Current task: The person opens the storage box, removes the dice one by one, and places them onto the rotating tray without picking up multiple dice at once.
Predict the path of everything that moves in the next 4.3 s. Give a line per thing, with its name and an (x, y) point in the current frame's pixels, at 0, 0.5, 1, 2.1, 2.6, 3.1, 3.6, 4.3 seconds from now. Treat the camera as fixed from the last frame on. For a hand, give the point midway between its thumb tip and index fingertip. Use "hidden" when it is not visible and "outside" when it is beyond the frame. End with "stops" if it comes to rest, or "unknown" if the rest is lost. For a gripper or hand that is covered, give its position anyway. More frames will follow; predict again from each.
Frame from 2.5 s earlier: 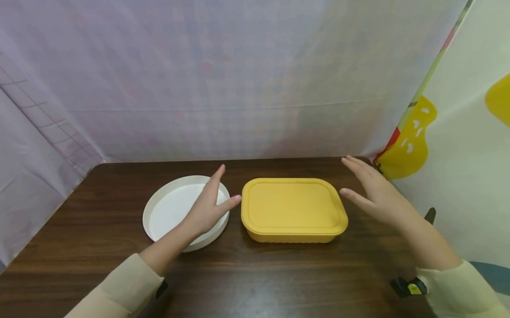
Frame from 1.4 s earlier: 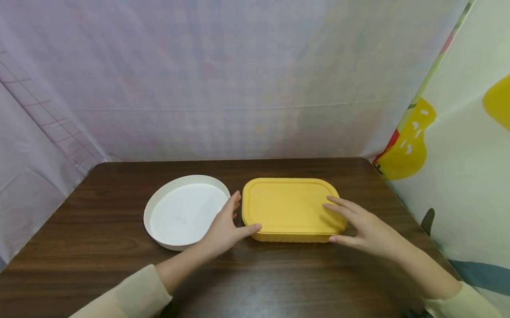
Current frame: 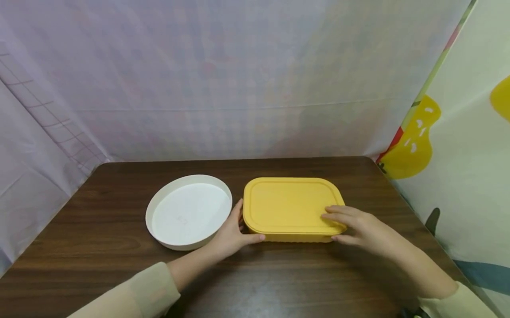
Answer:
yellow plastic box lid: (294, 205) (294, 205) (293, 203) (296, 189) (300, 182) (309, 172) (323, 161) (344, 151)
right hand: (333, 226) (332, 228) (332, 225) (338, 208) (347, 199) (356, 190) (372, 181) (390, 173)

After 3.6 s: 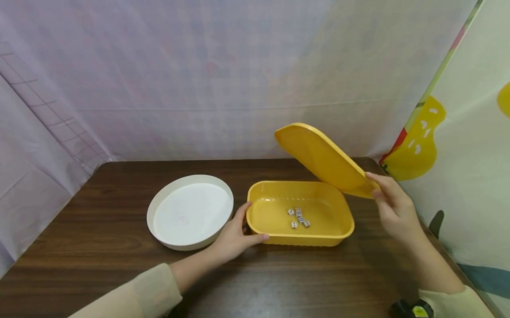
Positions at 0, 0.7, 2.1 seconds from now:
yellow plastic box lid: (326, 162) (347, 152) (361, 181)
right hand: (375, 182) (394, 174) (403, 183)

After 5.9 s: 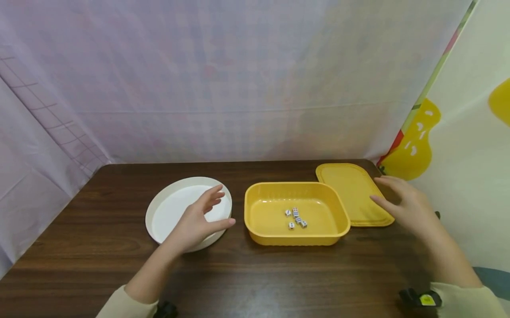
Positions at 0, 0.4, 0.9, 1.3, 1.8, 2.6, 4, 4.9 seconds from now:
left hand: (237, 201) (218, 198) (193, 191) (171, 188) (160, 191) (156, 199) (161, 215) (161, 215)
right hand: (377, 188) (370, 182) (355, 178) (347, 181) (335, 183) (317, 189) (295, 215) (296, 221)

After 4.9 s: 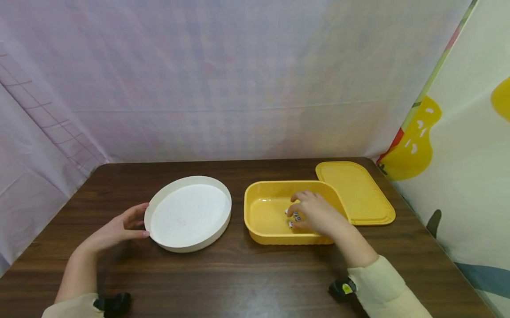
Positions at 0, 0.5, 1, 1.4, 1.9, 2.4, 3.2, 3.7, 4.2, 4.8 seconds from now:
small white die: (291, 224) (291, 224) (290, 224) (291, 224) (292, 221) (294, 215) (285, 208) (279, 206) (264, 205) (242, 208)
right hand: (296, 220) (297, 222) (297, 223) (297, 223) (298, 220) (300, 214) (292, 209) (286, 206) (272, 205) (251, 207)

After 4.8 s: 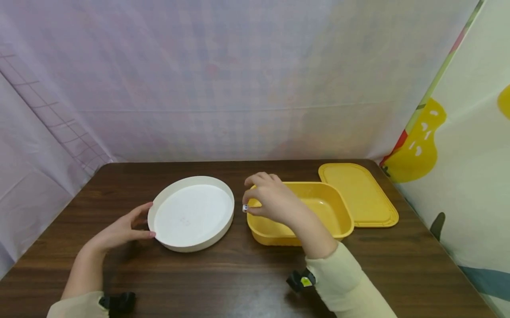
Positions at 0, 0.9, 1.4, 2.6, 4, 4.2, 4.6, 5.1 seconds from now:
small white die: (245, 208) (222, 209) (214, 210) (212, 222) stops
right hand: (254, 208) (231, 209) (223, 209) (218, 211) (243, 214) (248, 214) (260, 212) (277, 205)

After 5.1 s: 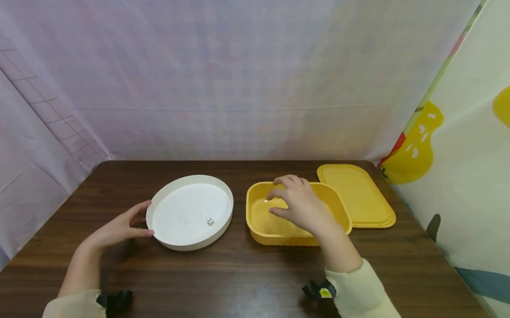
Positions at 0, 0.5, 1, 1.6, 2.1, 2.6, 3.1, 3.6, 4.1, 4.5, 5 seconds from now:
small white die: (289, 213) (289, 213) (289, 213) (289, 213) (289, 213) (288, 213) (289, 213) (288, 211) (285, 208) (281, 206) (273, 206)
right hand: (276, 205) (287, 202) (292, 205) (294, 210) (294, 211) (294, 214) (294, 214) (294, 211) (291, 209) (287, 206) (279, 205)

